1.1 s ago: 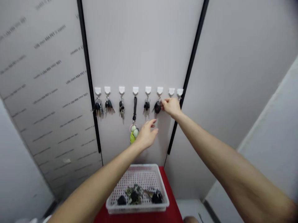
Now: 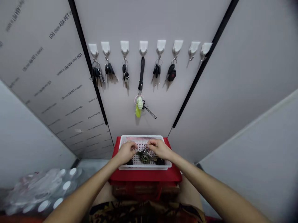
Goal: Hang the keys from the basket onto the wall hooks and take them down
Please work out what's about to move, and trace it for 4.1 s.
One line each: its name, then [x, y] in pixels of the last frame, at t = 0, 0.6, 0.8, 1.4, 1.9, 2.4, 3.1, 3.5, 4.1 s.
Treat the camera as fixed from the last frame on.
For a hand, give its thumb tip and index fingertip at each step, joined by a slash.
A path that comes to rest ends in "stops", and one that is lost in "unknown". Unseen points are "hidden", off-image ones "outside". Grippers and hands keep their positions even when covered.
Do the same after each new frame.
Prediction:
brass and silver key bunch: [145, 156] [170, 105] [187, 84] [183, 80] stops
keys with silver carabiner: [159, 162] [159, 162] [159, 162] [159, 162] [159, 160] [158, 159] [204, 87] [199, 83] [196, 78]
left hand: [134, 152]/[139, 150] [166, 113]/[170, 101] [184, 96]/[191, 81] [159, 137]/[163, 130] [154, 160]/[156, 157] [152, 156]/[154, 157] [164, 120]/[165, 117] [153, 127]/[154, 124] [137, 143]/[138, 140]
right hand: [147, 146]/[147, 150] [178, 91]/[175, 94] [198, 60]/[196, 62] [191, 91]/[188, 84] [165, 159]/[160, 157] [166, 155]/[161, 157] [210, 70]/[200, 77] [202, 64]/[197, 73] [162, 136]/[166, 145]

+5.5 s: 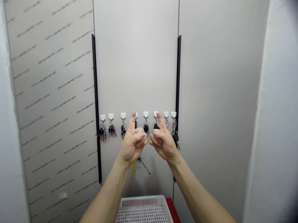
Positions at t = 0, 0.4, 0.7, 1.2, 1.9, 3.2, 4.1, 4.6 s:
black keys with silver cylinder: [123, 130] [123, 130] [123, 130] [123, 130] [123, 130] [123, 130] [123, 130] [122, 123]
black strap keychain with green tag: [136, 161] [136, 161] [136, 161] [136, 161] [136, 161] [136, 161] [136, 161] [120, 140]
small black keys on ring: [146, 128] [146, 128] [146, 128] [146, 123] [145, 116] [145, 112] outside outside
keys with dark oval fob: [156, 127] [156, 127] [156, 127] [156, 127] [156, 127] [163, 120] [143, 213] [143, 213]
brass and silver key bunch: [166, 135] [166, 135] [166, 135] [166, 135] [168, 125] [166, 128] outside outside
keys with silver carabiner: [176, 135] [176, 135] [176, 135] [179, 123] [174, 122] [174, 129] [149, 216] [149, 216]
left hand: [144, 134]/[135, 115] [147, 139]/[139, 119] [137, 146]/[132, 135] unknown
right hand: [156, 134]/[158, 115] [156, 137]/[157, 118] [169, 134]/[170, 128] [181, 120]/[179, 123] [171, 119]/[171, 122] [162, 121]/[167, 121] [141, 183]/[143, 187] [134, 120]/[133, 123]

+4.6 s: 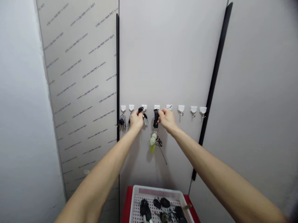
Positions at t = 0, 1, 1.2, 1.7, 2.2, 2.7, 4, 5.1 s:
black keys with metal clip: [122, 122] [123, 117] [128, 124] [123, 124] [141, 153] [146, 207] hidden [152, 195]
black-headed keys on ring: [130, 119] [125, 117] [131, 133] [126, 134] [136, 167] [146, 220] hidden hidden
black strap keychain with green tag: [155, 132] [190, 168] [189, 180] [185, 205] outside outside outside outside
left hand: [142, 112]/[144, 113] [125, 113]/[126, 115] [128, 124]/[127, 123] [125, 124]/[126, 121] [143, 153]/[143, 155] [144, 205]/[150, 196] [150, 187]/[150, 191] [148, 187]/[149, 188]
right hand: [158, 112]/[157, 115] [178, 130]/[180, 137] [182, 147]/[184, 155] [186, 194]/[192, 205] [190, 214]/outside [178, 184]/[178, 190] [157, 187]/[162, 198] [149, 184]/[148, 189]

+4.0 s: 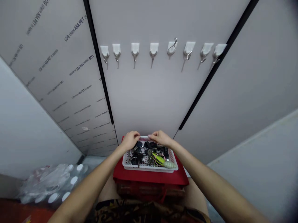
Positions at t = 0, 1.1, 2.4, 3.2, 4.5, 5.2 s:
black keys with metal clip: hidden [142, 141] [108, 83] stops
black-headed keys on ring: hidden hidden hidden hidden [136, 132] [112, 64]
left hand: [141, 136]/[141, 138] [139, 136]/[140, 136] [103, 66]/[109, 71] [120, 128]/[123, 125] [137, 134]/[138, 128] [112, 67]/[114, 64]
right hand: [147, 135]/[151, 142] [140, 133]/[139, 137] [104, 70]/[105, 71] [132, 135]/[131, 135] [137, 127]/[137, 129] [116, 58]/[113, 55]

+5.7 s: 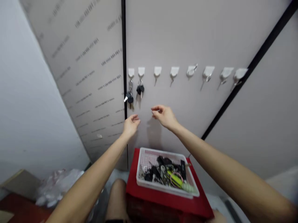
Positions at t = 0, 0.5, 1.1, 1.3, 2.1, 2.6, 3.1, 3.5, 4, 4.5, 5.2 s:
black strap keychain with green tag: [179, 180] [179, 180] [179, 180] [179, 180] [179, 180] [179, 180] [179, 180] [182, 180] [184, 180] [181, 179] [182, 157]
small black keys on ring: hidden hidden hidden hidden [148, 139] [156, 83] [154, 92] stops
left hand: [141, 122]/[139, 116] [152, 175]/[153, 171] [151, 166]/[155, 166] [154, 161]/[156, 160] [151, 130]/[150, 128] [155, 85]/[158, 78] [157, 137]/[160, 132] [172, 178]/[176, 171] [170, 176]/[174, 178] [177, 165]/[178, 165] [187, 147]/[187, 150]
right hand: [153, 114]/[150, 112] [171, 156]/[168, 154] [202, 82]/[209, 64] [191, 83]/[191, 69] [153, 132]/[153, 135] [159, 79]/[159, 81] [171, 139]/[168, 139] [188, 186]/[182, 176] [186, 169]/[185, 166] [183, 169]/[178, 163] [182, 132]/[175, 134]

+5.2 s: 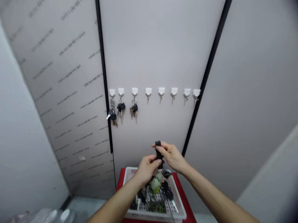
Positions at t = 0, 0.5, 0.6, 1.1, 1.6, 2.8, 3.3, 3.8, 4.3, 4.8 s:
black strap keychain with green tag: [158, 172] [146, 124] [147, 121] [149, 124] [150, 125] [146, 126] stops
brass and silver key bunch: [157, 205] [157, 205] [157, 205] [157, 205] [157, 205] [157, 205] [157, 205] [157, 205] [154, 181] [159, 181]
keys with silver carabiner: [169, 195] [169, 195] [169, 195] [169, 195] [169, 195] [169, 195] [163, 188] [159, 182] [162, 188] [165, 189]
left hand: [162, 160]/[164, 163] [152, 115]/[151, 117] [153, 111]/[152, 113] [153, 113]/[152, 116] [153, 113]/[153, 115] [142, 190]/[145, 185] [147, 194]/[151, 191] [143, 187]/[147, 187] [149, 168]/[148, 165] [151, 156]/[149, 153]
right hand: [157, 146]/[152, 147] [146, 103]/[146, 104] [147, 99]/[146, 101] [147, 102]/[148, 104] [148, 102]/[149, 103] [156, 185]/[152, 182] [161, 203]/[159, 200] [160, 173]/[160, 171] [153, 178]/[149, 175] [153, 163]/[152, 165]

